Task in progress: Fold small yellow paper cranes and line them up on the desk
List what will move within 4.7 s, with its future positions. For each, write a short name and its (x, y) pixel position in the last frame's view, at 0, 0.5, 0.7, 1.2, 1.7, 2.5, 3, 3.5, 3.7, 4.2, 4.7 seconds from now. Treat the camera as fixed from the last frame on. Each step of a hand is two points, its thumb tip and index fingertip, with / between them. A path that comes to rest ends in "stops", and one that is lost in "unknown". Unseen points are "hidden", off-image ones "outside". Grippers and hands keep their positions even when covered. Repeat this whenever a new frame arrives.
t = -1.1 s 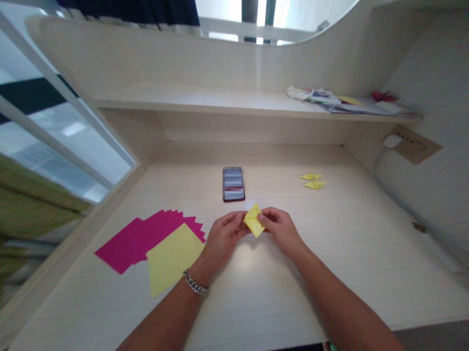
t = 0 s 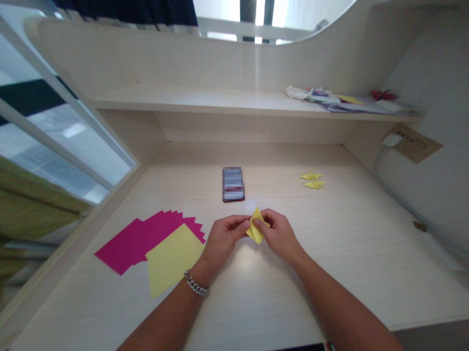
partly folded yellow origami paper: (256, 227) (256, 228) (256, 228) (256, 229) (255, 230) (253, 232) (252, 232) (252, 232) (255, 235) (255, 237) (256, 240)
left hand: (251, 224)/(255, 217) (252, 224)/(256, 218) (252, 224)/(256, 220) (252, 225)/(254, 222) (253, 224)/(252, 221) (252, 224)/(252, 226) (251, 223)/(249, 225) (253, 224)/(252, 225) (255, 227)/(254, 228) (257, 229)/(257, 230) (260, 231)/(258, 237)

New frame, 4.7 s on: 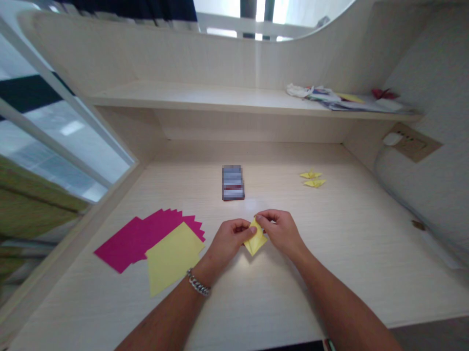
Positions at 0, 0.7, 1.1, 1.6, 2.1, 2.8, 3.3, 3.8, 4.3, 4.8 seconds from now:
partly folded yellow origami paper: (256, 239) (257, 241) (257, 243) (258, 244) (257, 241) (251, 225) (251, 221) (252, 221) stops
left hand: (259, 230)/(258, 235) (260, 232)/(259, 235) (258, 233)/(259, 235) (258, 234)/(258, 236) (259, 233)/(258, 235) (253, 226)/(251, 217) (254, 224)/(251, 213) (257, 234)/(253, 216) (255, 226)/(255, 217) (253, 225)/(248, 210)

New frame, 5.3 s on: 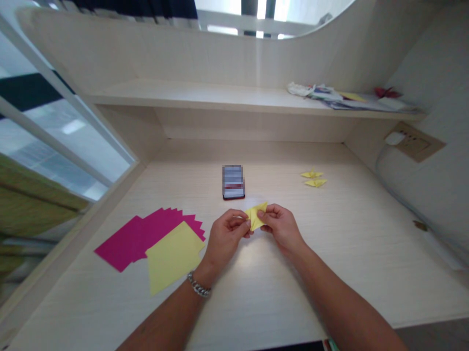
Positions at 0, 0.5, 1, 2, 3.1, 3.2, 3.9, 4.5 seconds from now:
partly folded yellow origami paper: (255, 216) (255, 218) (255, 218) (253, 223) (251, 227) stops
right hand: (258, 213)/(260, 214) (257, 214)/(259, 215) (256, 216)/(258, 214) (254, 220)/(253, 218) (251, 224)/(246, 223) (251, 224)/(246, 222) (246, 237)/(247, 219) (252, 222)/(249, 219)

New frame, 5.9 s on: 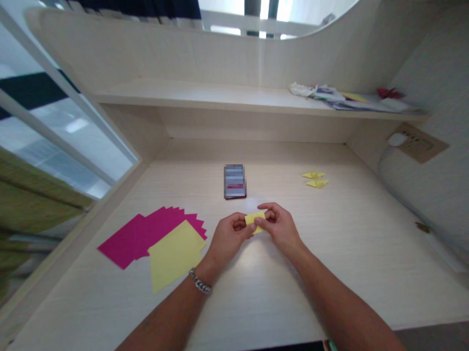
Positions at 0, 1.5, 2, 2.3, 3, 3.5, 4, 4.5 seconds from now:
left hand: (256, 226)/(253, 225) (249, 220)/(246, 213) (250, 217)/(247, 212) (251, 218)/(247, 212) (247, 219)/(248, 212) (250, 225)/(251, 214) (250, 227)/(254, 217) (244, 220)/(249, 207)
right hand: (255, 220)/(259, 209) (255, 219)/(254, 221) (256, 220)/(253, 213) stops

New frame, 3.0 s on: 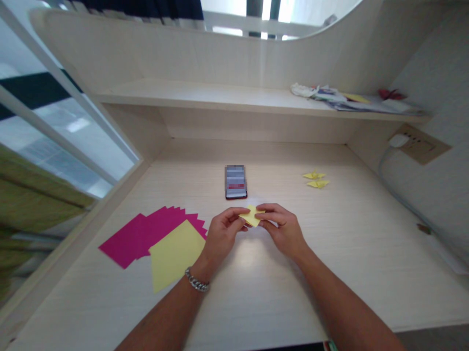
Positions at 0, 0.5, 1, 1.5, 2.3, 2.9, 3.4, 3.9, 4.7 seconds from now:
partly folded yellow origami paper: (251, 215) (252, 218) (252, 224) (250, 219) (250, 217) (252, 219) (251, 229) (249, 228) (249, 225)
left hand: (248, 219)/(249, 212) (251, 225)/(252, 215) (251, 227)/(255, 217) (244, 220)/(250, 207) (244, 216)/(242, 208) (249, 220)/(252, 218) (258, 233)/(255, 221) (252, 223)/(254, 220) (251, 223)/(249, 215)

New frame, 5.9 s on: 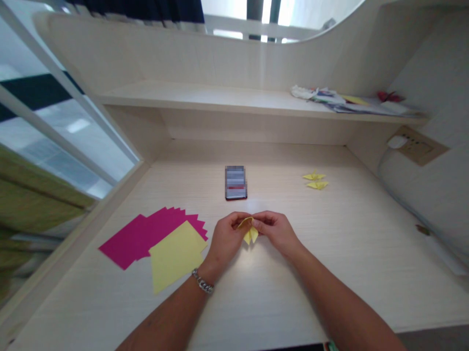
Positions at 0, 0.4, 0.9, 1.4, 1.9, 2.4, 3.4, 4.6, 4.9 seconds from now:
left hand: (252, 221)/(253, 218) (254, 221)/(256, 217) (255, 220)/(256, 215) (252, 218)/(254, 214) (249, 216)/(248, 209) (249, 215)/(248, 209) (252, 223)/(253, 213) (252, 217)/(254, 220) (253, 217)/(256, 220)

